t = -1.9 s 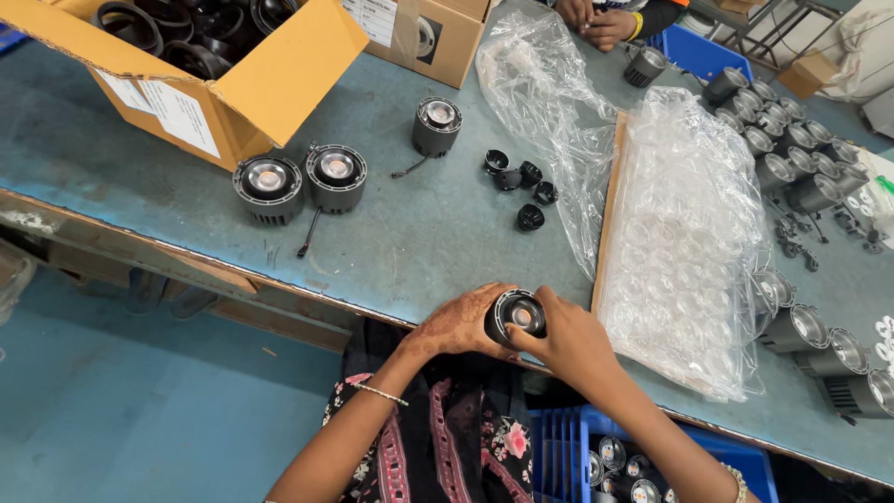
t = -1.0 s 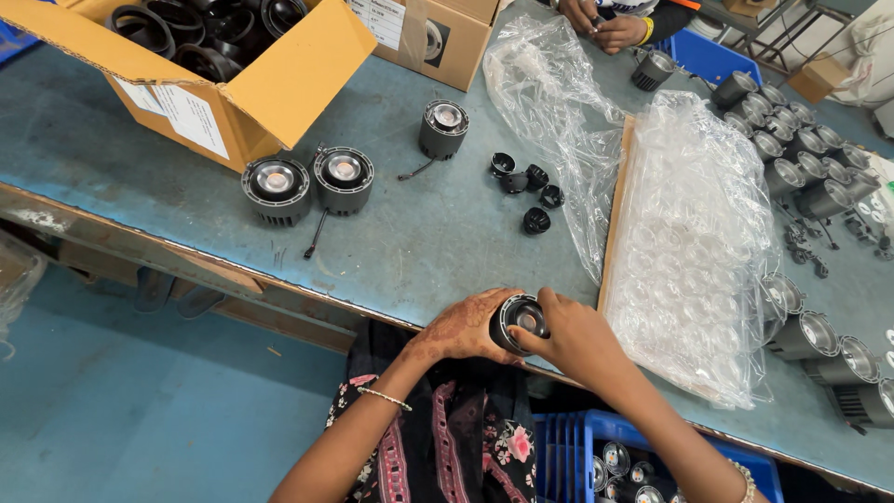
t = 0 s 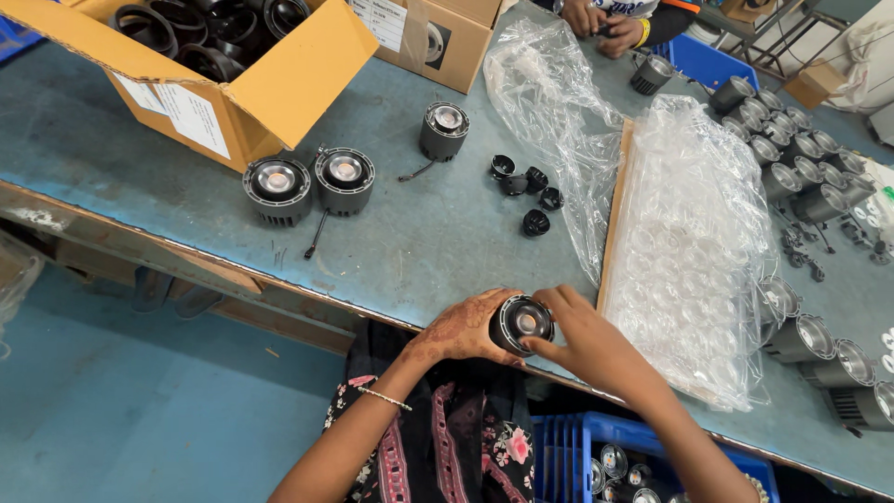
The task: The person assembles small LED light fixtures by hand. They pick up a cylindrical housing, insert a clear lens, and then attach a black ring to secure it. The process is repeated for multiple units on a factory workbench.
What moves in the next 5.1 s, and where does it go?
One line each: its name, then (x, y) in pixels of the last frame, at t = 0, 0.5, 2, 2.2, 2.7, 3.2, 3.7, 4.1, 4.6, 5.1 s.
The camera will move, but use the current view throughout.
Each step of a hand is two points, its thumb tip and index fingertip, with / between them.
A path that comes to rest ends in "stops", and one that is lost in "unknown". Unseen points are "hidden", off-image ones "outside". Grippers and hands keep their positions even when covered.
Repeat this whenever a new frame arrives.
right hand: (523, 345)/(535, 304) (517, 350)/(531, 302) (517, 342)/(528, 301) (507, 325)/(547, 310) (518, 339)/(541, 308) (513, 332)/(541, 311) (506, 322)/(546, 313) (518, 341)/(537, 315) (519, 341)/(534, 315) (522, 347)/(533, 307)

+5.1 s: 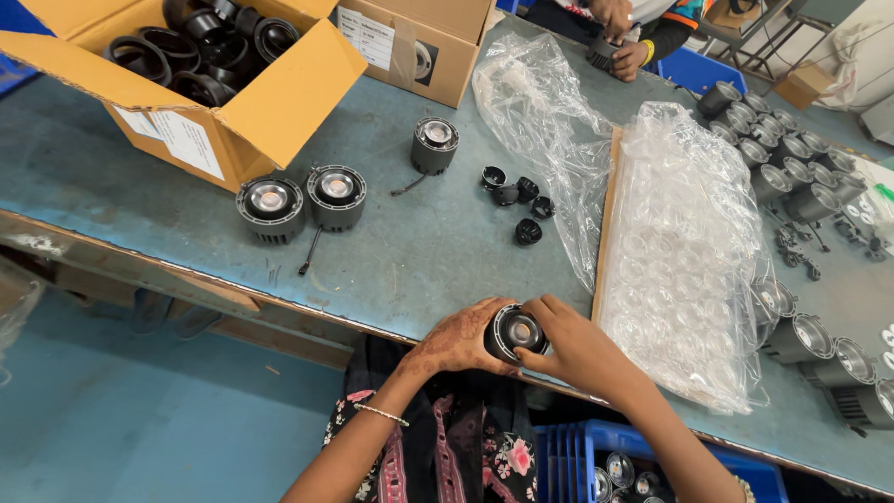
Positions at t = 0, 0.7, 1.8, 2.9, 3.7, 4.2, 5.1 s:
dark cylindrical LED housing with black ring: (517, 334) (517, 334) (450, 293) (329, 151) stops
left hand: (516, 378)/(516, 306) (519, 378)/(517, 308) (469, 331)/(433, 267) (378, 197)/(342, 148) (273, 62)/(249, 33) (284, 49)/(237, 18) (298, 31)/outside
right hand: (518, 355)/(527, 315) (516, 352)/(535, 317) (529, 332)/(536, 325) (537, 330)/(539, 332) (539, 321)/(542, 327) stops

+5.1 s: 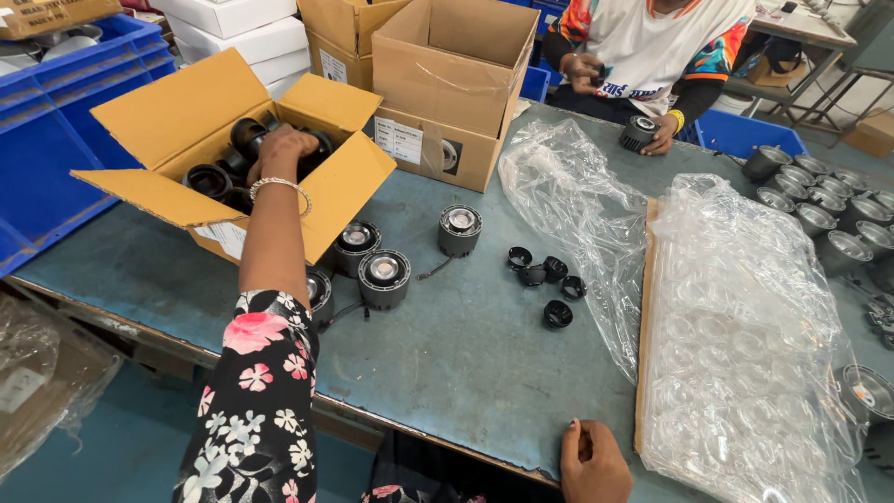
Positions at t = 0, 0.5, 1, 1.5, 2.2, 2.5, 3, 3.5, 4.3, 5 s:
bunch of black plastic rings: hidden hidden hidden hidden (291, 148) (290, 125) (481, 154) (621, 292) (632, 311) (632, 311)
left hand: (333, 148)/(289, 126) (301, 164)/(285, 138) (297, 165)/(294, 148) (307, 166)/(301, 154) (295, 160)/(282, 148) (295, 130)/(276, 118) (461, 154)/(462, 141) (605, 286)/(612, 272) (568, 337)/(559, 321) (577, 331)/(564, 325)
right hand: (574, 423)/(576, 430) (573, 424)/(575, 433) (576, 424)/(578, 431) (576, 425)/(579, 432) (572, 423)/(575, 432) (573, 425)/(576, 433) (572, 427)/(576, 434) (572, 427)/(579, 435) (672, 372)/(666, 382) (767, 329)/(777, 333)

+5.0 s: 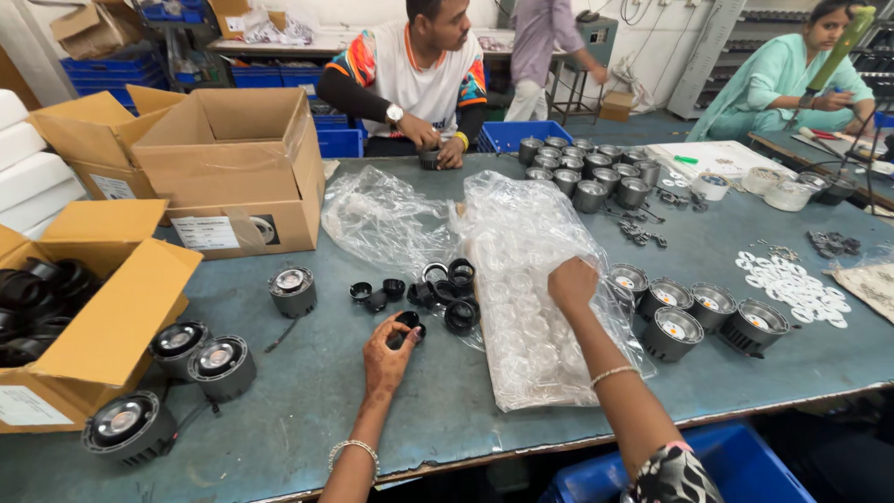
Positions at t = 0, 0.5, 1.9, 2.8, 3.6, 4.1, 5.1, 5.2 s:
small black lens holder cup: (405, 330) (408, 333) (519, 467) outside (540, 481) (543, 479) (545, 485) (548, 488)
clear round lens: hidden hidden (552, 477) outside (544, 484) (546, 482) (548, 490) (551, 493)
left hand: (418, 328)/(408, 329) (420, 338)/(408, 334) (521, 500)/(511, 445) outside/(541, 476) (539, 482)/(543, 455) (543, 486)/(537, 458) (547, 501)/(543, 463) (548, 501)/(545, 465)
right hand: (560, 266)/(569, 266) (554, 263)/(574, 256) outside/(552, 448) outside/(558, 477) (549, 498)/(547, 454) (551, 498)/(557, 465) outside/(558, 468) outside/(560, 473)

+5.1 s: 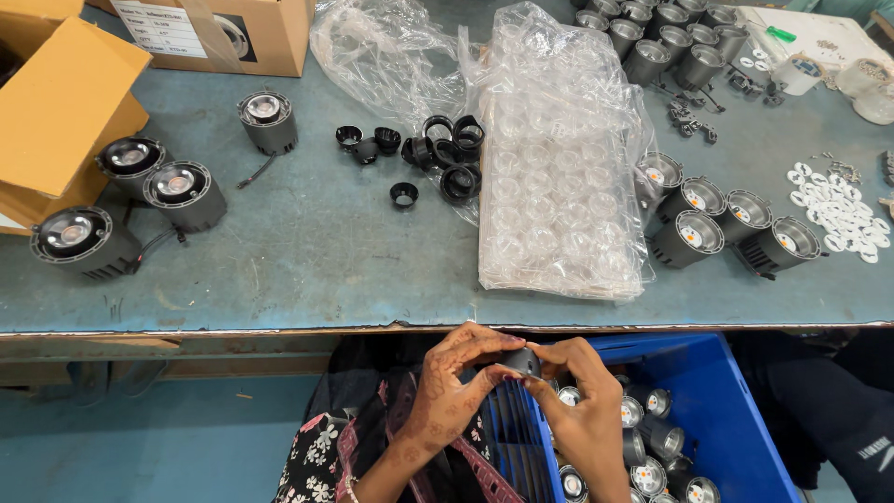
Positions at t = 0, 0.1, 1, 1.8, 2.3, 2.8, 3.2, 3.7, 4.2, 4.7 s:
small black lens holder cup: (520, 363) (521, 366) (738, 407) (730, 407) (533, 310) (412, 265) (405, 270) stops
clear round lens: (520, 366) (521, 369) (741, 409) (734, 407) (537, 310) (412, 262) (405, 269) stops
dark cylindrical LED housing with wire: (690, 238) (690, 238) (697, 235) (767, 226) (417, 280) (395, 277) stops
left hand: (517, 376)/(521, 342) (518, 376)/(522, 344) (717, 265)/(679, 195) (761, 283)/(737, 173) (436, 308)/(406, 245) (428, 307)/(396, 241) stops
right hand: (528, 382)/(534, 348) (526, 382)/(534, 352) (709, 402)/(747, 383) (707, 402)/(746, 388) (537, 326)/(534, 290) (423, 283)/(399, 243) (414, 290)/(393, 252) (412, 285)/(392, 246) (418, 285)/(391, 250) (417, 282)/(387, 254)

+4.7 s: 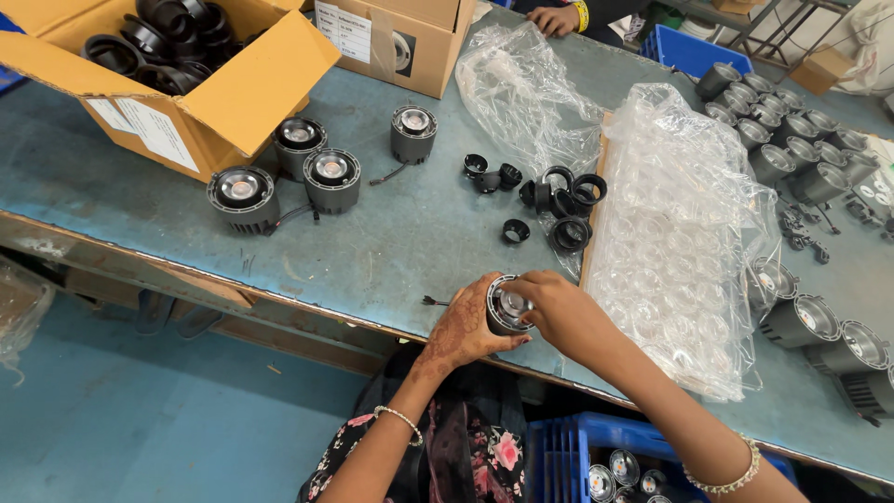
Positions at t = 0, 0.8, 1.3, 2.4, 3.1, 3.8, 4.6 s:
black plastic retaining ring: (570, 233) (570, 233) (570, 233) (510, 299) (510, 300) (510, 300) (516, 313)
left hand: (527, 343)/(503, 274) (525, 340)/(504, 277) (526, 342)/(503, 278) (525, 342)/(498, 274) (526, 344)/(500, 279) (527, 344)/(495, 273) (514, 357)/(504, 281)
right hand: (524, 320)/(502, 285) (519, 317)/(506, 282) (530, 267)/(529, 254) (517, 318)/(521, 279) (520, 320)/(502, 280) (510, 319)/(530, 289) (528, 333)/(509, 289)

